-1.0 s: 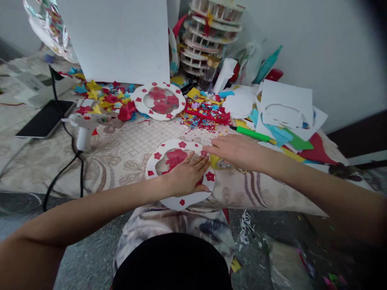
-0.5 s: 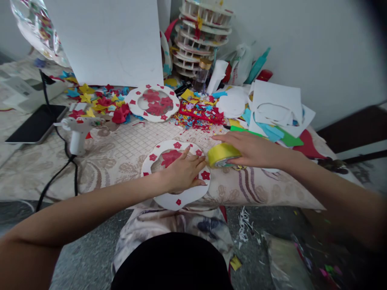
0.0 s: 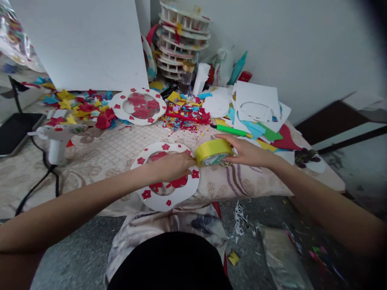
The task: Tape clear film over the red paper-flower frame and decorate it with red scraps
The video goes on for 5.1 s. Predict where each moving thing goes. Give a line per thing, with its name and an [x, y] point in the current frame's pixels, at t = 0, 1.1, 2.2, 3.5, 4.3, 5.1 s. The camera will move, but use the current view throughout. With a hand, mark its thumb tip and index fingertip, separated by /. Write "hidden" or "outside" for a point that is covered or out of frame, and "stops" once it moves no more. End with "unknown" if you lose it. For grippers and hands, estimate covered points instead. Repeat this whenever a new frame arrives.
yellowish roll of clear tape: [214, 152] [215, 147] [214, 148] [212, 146] [212, 140] hidden
gold-handled scissors: [224, 163] [224, 163] [246, 179] [213, 187] [211, 184] [211, 182]
left hand: [188, 170]/[197, 168] [212, 157]/[207, 134] [210, 147]/[202, 143] [210, 141]/[204, 143] [210, 133]/[203, 136] unknown
right hand: [223, 160]/[215, 137] [224, 152]/[214, 131] [239, 178]/[243, 179] [207, 172]/[209, 192] [201, 171]/[207, 185] [202, 173]/[207, 185]

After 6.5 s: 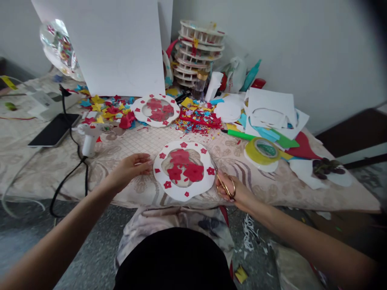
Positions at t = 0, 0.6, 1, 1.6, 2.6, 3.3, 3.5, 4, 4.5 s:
white paper frame with red flowers: [184, 169] [184, 169] [181, 166] [171, 160] [175, 161] [180, 167] stops
gold-handled scissors: [224, 185] [222, 183] [223, 182] [235, 162] stops
left hand: [154, 165]/[151, 159] [157, 165]/[157, 160] [159, 160]/[158, 161] [144, 157]/[144, 158] [149, 162]/[150, 163] [151, 165]/[153, 162] [152, 165]/[154, 162] [154, 163]/[156, 163] [153, 159]/[146, 150]
right hand: [218, 170]/[219, 186] [219, 170]/[218, 185] [219, 171]/[219, 186] [238, 168]/[237, 166] [208, 152]/[208, 154] [209, 143]/[204, 151] [210, 143]/[200, 148] [216, 153]/[211, 160] [218, 158]/[206, 152]

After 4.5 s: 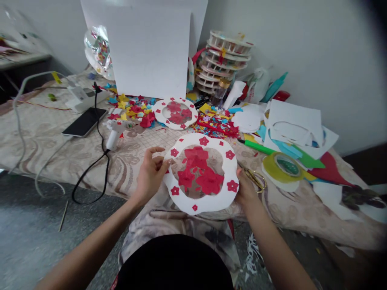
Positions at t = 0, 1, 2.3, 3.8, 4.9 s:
white paper frame with red flowers: [201, 172] [203, 174] [195, 173] [190, 169] [190, 169]
yellowish roll of clear tape: [283, 169] [283, 169] [283, 169] [300, 160] [260, 168]
left hand: [172, 161]/[166, 151] [169, 160]/[172, 153] [169, 163]/[171, 154] [172, 166]/[169, 164] [234, 179]/[228, 184]
right hand: [238, 169]/[223, 161] [237, 168]/[226, 165] [234, 176]/[233, 182] [306, 161]/[312, 163] [264, 173]/[266, 171]

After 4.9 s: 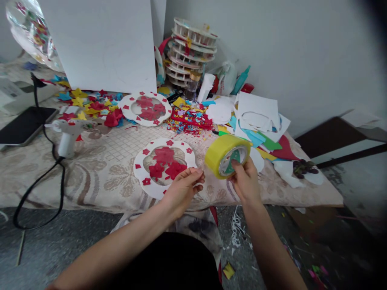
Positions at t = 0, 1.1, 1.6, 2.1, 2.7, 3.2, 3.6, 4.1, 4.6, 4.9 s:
yellowish roll of clear tape: [228, 156] [224, 165] hidden hidden [210, 162] [210, 162] [210, 162] [207, 161] [206, 159] [204, 160]
left hand: [204, 170]/[200, 176] [139, 160]/[133, 164] [130, 166]/[122, 173] [136, 161]/[132, 165] stops
right hand: [232, 160]/[234, 158] [231, 167]/[217, 162] unknown

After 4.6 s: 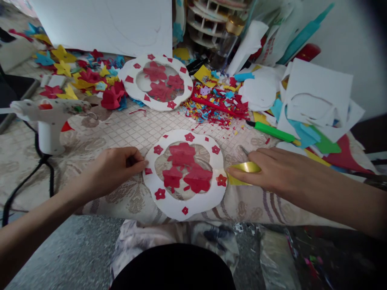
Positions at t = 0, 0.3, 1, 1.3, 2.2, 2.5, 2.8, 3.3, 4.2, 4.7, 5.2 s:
yellowish roll of clear tape: [248, 173] [245, 174] [241, 174] [240, 176] [241, 175] [241, 175] [240, 174] [239, 174] [243, 177] [257, 171] [264, 173]
left hand: [147, 165]/[140, 169] [147, 165]/[141, 169] [138, 163]/[133, 167] [155, 191]/[162, 168] [190, 219]/[190, 173] [174, 206]/[172, 168] [166, 204]/[160, 162] [224, 217]/[223, 179] [221, 210]/[221, 185] [218, 192]/[222, 186] [218, 190]/[226, 183]
right hand: [261, 172]/[234, 172] [258, 174]/[231, 176] [250, 175]/[228, 176] [250, 174]/[230, 177] [247, 172]/[229, 174] [248, 172]/[230, 174] [248, 169]/[225, 169] [248, 168]/[225, 166] [253, 170]/[222, 161] [263, 176]/[249, 154] [268, 174]/[249, 159]

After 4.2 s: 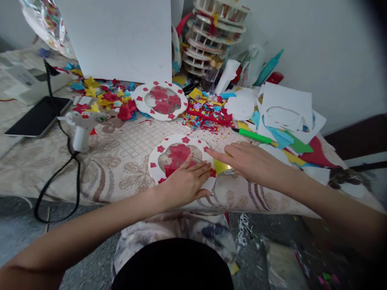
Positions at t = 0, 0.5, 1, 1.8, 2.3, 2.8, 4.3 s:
yellowish roll of clear tape: [226, 165] [237, 161] [243, 163] [257, 162] [255, 163] [249, 161] [250, 159]
gold-handled scissors: [254, 176] [254, 176] [254, 176] [254, 176] [254, 179] [271, 195] [238, 192]
left hand: [211, 191]/[212, 175] [209, 179]/[213, 176] [209, 177]/[215, 173] [266, 175]/[254, 155] [258, 165]/[247, 153] [265, 159]/[246, 149] [266, 156]/[246, 148]
right hand: [234, 160]/[210, 153] [242, 164]/[230, 148] [246, 163]/[231, 153] [263, 158]/[261, 158] [252, 174]/[250, 161] [273, 206]/[269, 197] [228, 185]/[234, 201]

